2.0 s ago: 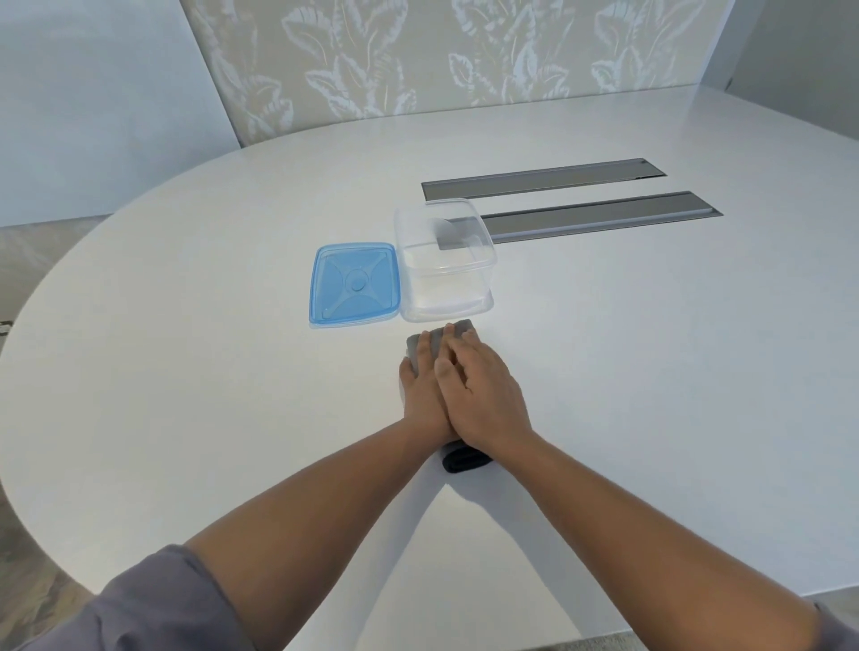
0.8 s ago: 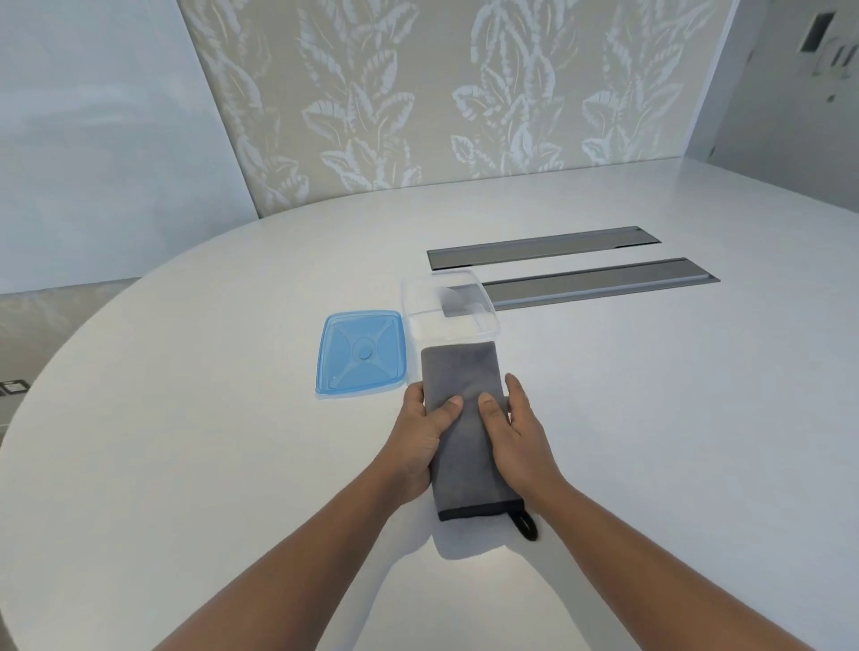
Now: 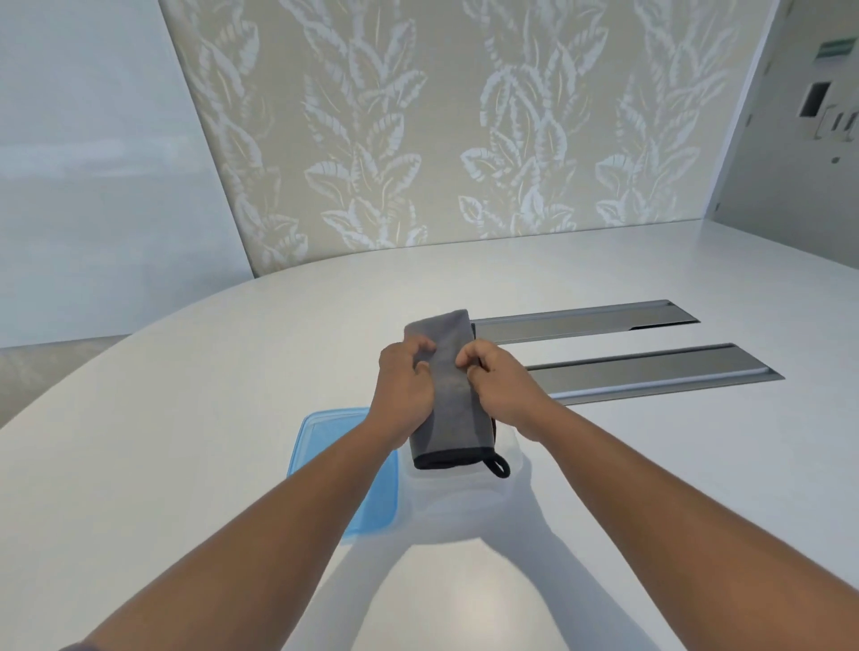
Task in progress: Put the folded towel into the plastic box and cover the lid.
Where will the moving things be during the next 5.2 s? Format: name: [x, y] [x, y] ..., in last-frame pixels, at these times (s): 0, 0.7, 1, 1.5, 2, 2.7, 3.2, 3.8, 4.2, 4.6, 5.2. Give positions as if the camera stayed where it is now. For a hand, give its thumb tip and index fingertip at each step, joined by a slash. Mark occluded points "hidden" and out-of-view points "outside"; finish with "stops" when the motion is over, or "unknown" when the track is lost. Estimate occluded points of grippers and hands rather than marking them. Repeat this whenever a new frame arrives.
gray towel with black trim: [450, 391] [454, 423] [458, 427] [456, 426] [456, 428] [459, 429] [444, 440] stops
blue plastic lid: [341, 463] [341, 463] [341, 463] [341, 463] [341, 463] [341, 463] [341, 470] [339, 462] [342, 421] [404, 374] [436, 403]
left hand: [416, 366]/[432, 345] [440, 416]/[442, 400] [439, 445]/[439, 414] [489, 449]/[468, 404] [496, 464]/[476, 407] [477, 428]/[458, 437] [381, 439]/[380, 406] [387, 481]/[383, 427] [342, 384]/[351, 365] [373, 352]/[373, 329] [379, 379]/[399, 372]
right hand: [477, 368]/[457, 368] [465, 409]/[461, 405] [466, 427]/[460, 422] [492, 408]/[475, 377] [494, 429]/[500, 373] [487, 430]/[501, 373] [463, 432]/[499, 377] [469, 435]/[499, 377] [473, 439]/[496, 378] [476, 418]/[482, 389] [479, 375]/[465, 371]

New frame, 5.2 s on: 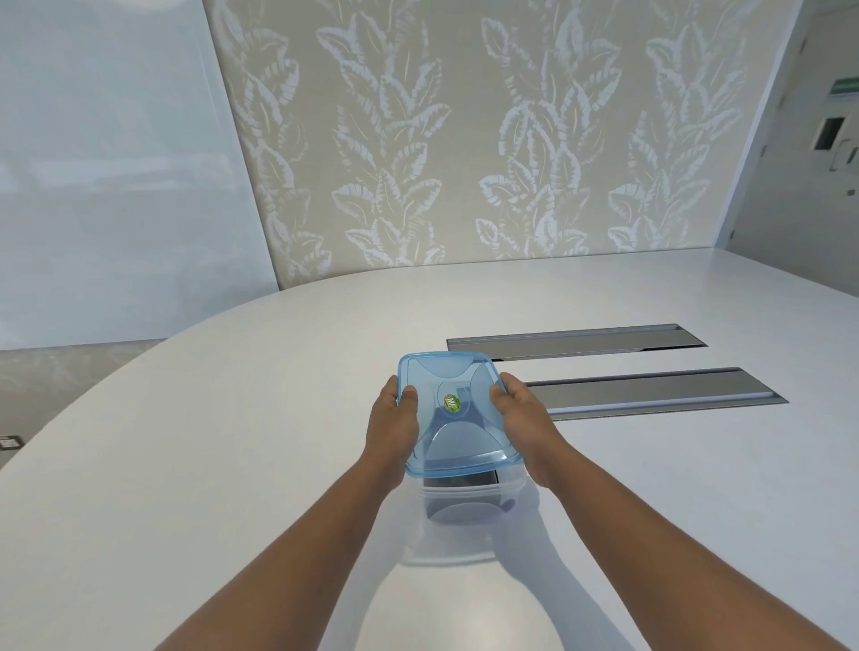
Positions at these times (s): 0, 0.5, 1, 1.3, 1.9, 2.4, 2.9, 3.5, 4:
blue plastic lid: [454, 411] [460, 430] stops
left hand: [404, 385]/[422, 380] [417, 406]/[424, 405] [428, 406]/[410, 395] [440, 398]/[428, 397] [422, 378]/[423, 385] [413, 379]/[422, 388] [412, 379]/[421, 391] [411, 380]/[422, 390] [415, 380]/[420, 383]
right hand: [496, 385]/[482, 382] [496, 409]/[494, 393] [495, 409]/[503, 389] [493, 412]/[504, 389] [482, 405]/[498, 398] [463, 396]/[488, 372] [484, 378]/[493, 382] [496, 380]/[491, 395] [488, 410]/[493, 394]

